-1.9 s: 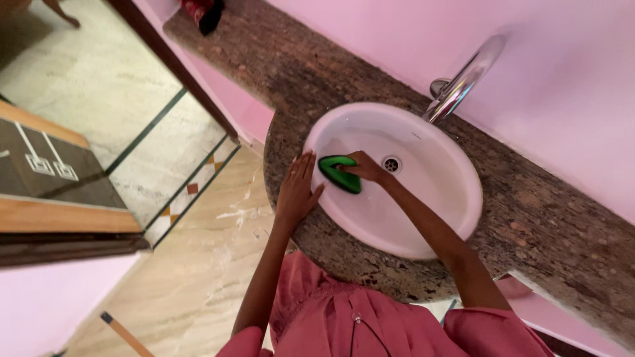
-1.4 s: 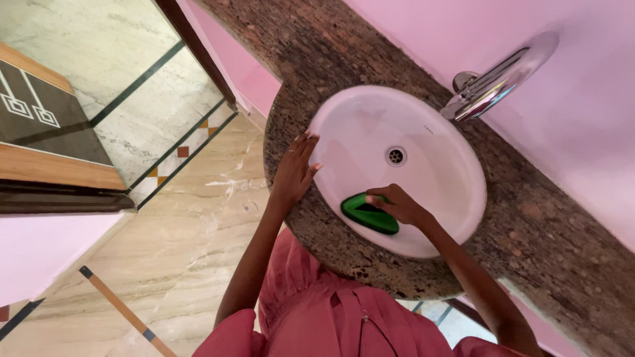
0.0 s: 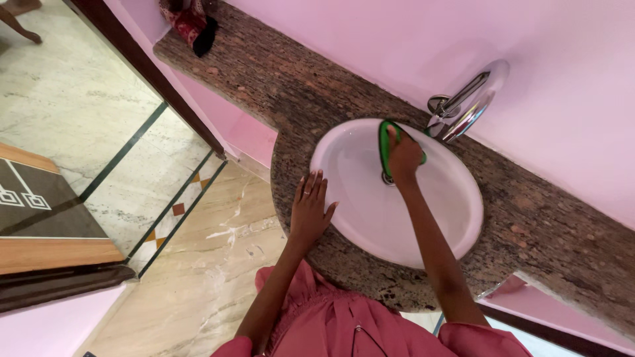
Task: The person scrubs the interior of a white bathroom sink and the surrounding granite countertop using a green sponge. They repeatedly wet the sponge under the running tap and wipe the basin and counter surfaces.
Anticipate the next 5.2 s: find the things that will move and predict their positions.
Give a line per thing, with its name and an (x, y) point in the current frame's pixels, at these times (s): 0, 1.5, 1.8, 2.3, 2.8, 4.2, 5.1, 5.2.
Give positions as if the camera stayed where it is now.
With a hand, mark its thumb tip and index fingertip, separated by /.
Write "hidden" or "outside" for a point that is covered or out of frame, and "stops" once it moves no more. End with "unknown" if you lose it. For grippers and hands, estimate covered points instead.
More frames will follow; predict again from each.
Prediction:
green scrub pad with handle: (397, 147) (376, 187) (378, 184) (365, 193) (376, 190) (352, 196) (375, 173) (370, 180)
left hand: (336, 202)/(323, 178) (333, 198)/(321, 177) (333, 201)/(322, 183) (372, 186)/(377, 171) (384, 169)/(387, 167) (366, 162)/(368, 162) (373, 156)/(375, 154) (369, 162)/(371, 161)
right hand: (391, 128)/(397, 135) (374, 168)/(381, 183) (377, 166)/(382, 179) (364, 180)/(368, 174) (377, 176)/(380, 176) (367, 199)/(369, 193) (382, 180)/(387, 175) (380, 184)/(385, 179)

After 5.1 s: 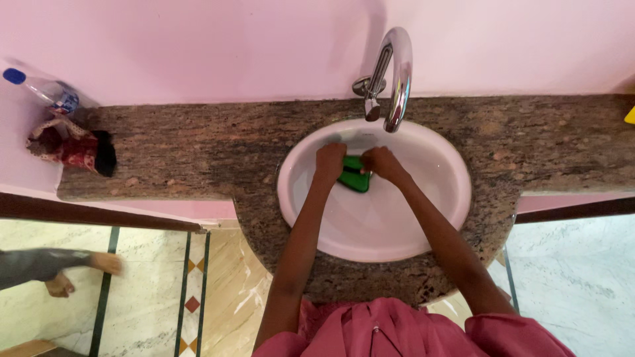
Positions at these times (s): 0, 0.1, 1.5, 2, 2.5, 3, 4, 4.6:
green scrub pad with handle: (352, 174) (353, 182) (373, 202) (375, 180) (382, 186) (377, 186) (374, 191) (388, 195)
left hand: (341, 160)/(341, 157) (342, 167)/(342, 164) (358, 189)/(359, 185) (362, 173)/(362, 173) (371, 173)/(370, 169) (417, 240)/(421, 241) (407, 277)/(407, 277) (371, 179)/(373, 171)
right hand: (363, 176)/(364, 169) (363, 180)/(365, 173) (382, 192)/(381, 187) (378, 178)/(380, 170) (379, 182)/(374, 173) (380, 183)/(376, 170) (378, 189)/(373, 176) (388, 181)/(384, 173)

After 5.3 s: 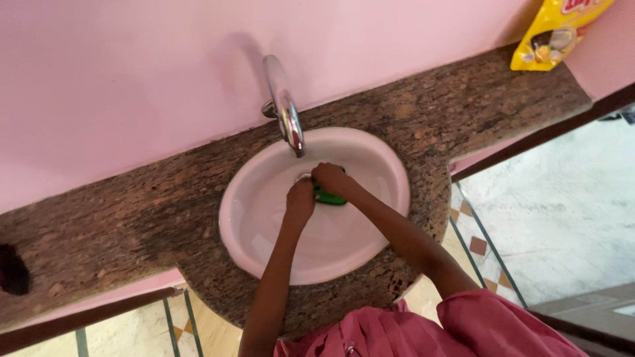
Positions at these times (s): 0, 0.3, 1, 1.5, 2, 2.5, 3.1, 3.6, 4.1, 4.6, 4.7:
green scrub pad with handle: (329, 191) (336, 242) (325, 240) (310, 199) (312, 231) (317, 225) (306, 180) (315, 241) (314, 209) (312, 188) (312, 190)
left hand: (311, 191)/(311, 185) (317, 224)/(311, 227) (314, 225)/(306, 223) (295, 194)/(291, 193) (299, 220)/(297, 216) (302, 218)/(299, 209) (294, 188)/(285, 172) (296, 230)/(290, 223) (296, 209)/(294, 203) (302, 195)/(295, 189) (304, 196)/(293, 187)
right hand: (322, 186)/(319, 183) (334, 228)/(323, 228) (320, 220)/(319, 224) (303, 190)/(303, 188) (314, 218)/(308, 215) (317, 218)/(321, 212) (305, 181)/(307, 172) (323, 222)/(316, 225) (318, 202)/(322, 199) (316, 181)/(300, 170) (313, 188)/(299, 179)

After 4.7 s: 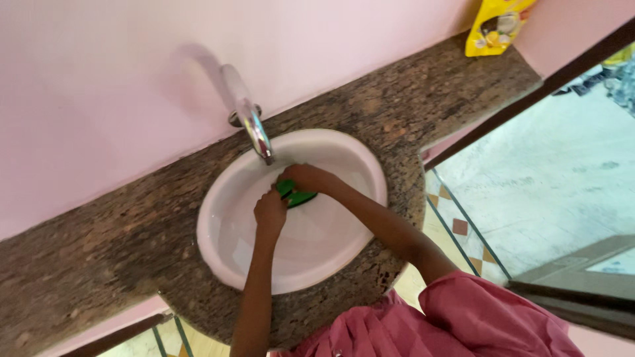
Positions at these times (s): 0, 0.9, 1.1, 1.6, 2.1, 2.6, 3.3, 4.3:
green scrub pad with handle: (295, 193) (317, 209) (305, 238) (298, 190) (266, 231) (291, 193) (286, 209) (295, 262)
left hand: (287, 201)/(275, 192) (278, 186)/(265, 174) (277, 185)/(268, 179) (266, 186)/(259, 183) (267, 186)/(259, 185) (267, 187)/(262, 188) (267, 187)/(266, 198) (264, 186)/(257, 187)
right hand: (296, 192)/(281, 184) (313, 207)/(309, 198) (307, 229)/(297, 224) (300, 187)/(303, 174) (284, 213)/(282, 211) (307, 182)/(299, 176) (287, 197)/(286, 191) (308, 233)/(311, 235)

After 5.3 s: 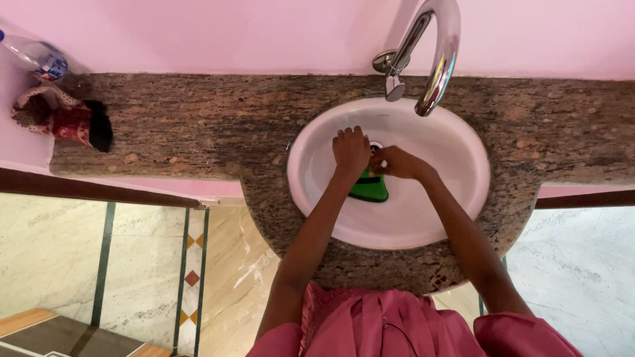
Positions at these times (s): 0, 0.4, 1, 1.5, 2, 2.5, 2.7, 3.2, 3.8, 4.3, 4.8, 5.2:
green scrub pad with handle: (368, 185) (365, 181) (365, 181) (365, 181) (365, 181) (365, 181) (365, 181) (365, 183) (373, 217) (369, 157) (357, 209) (367, 158)
left hand: (366, 138)/(358, 138) (358, 134)/(349, 135) (361, 136)/(351, 138) (363, 136)/(354, 139) (347, 130)/(337, 134) (345, 132)/(333, 131) (347, 133)/(335, 133) (364, 178)/(355, 169) (358, 208)/(357, 205) (358, 141)/(359, 141) (348, 189)/(348, 184) (353, 148)/(354, 143)
right hand: (375, 172)/(373, 166) (347, 193)/(343, 186) (335, 205)/(327, 199) (341, 193)/(333, 188) (324, 212)/(320, 207) (327, 194)/(324, 188) (330, 186)/(329, 179) (378, 162)/(378, 156) (388, 202)/(381, 197) (377, 154)/(375, 148) (374, 194)/(367, 191) (376, 159)/(370, 149)

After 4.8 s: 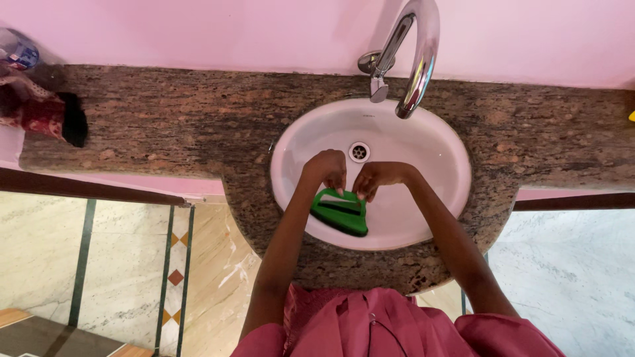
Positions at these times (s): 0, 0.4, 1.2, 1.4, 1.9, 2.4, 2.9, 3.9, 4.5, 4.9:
green scrub pad with handle: (339, 212) (351, 161) (368, 155) (369, 173) (379, 158) (374, 162) (383, 169) stops
left hand: (334, 191)/(334, 187) (340, 151)/(341, 146) (350, 149)/(351, 143) (352, 164)/(355, 160) (360, 158)/(364, 150) (342, 153)/(343, 149) (352, 164)/(347, 155) (359, 159)/(352, 158) (360, 160)/(354, 159) (355, 157)/(348, 153)
right hand: (359, 197)/(353, 194) (362, 162)/(356, 152) (370, 157)/(378, 152) (377, 174)/(387, 170) (385, 157)/(394, 149) (383, 159)/(377, 159) (374, 167)/(379, 161) outside/(374, 355) outside outside

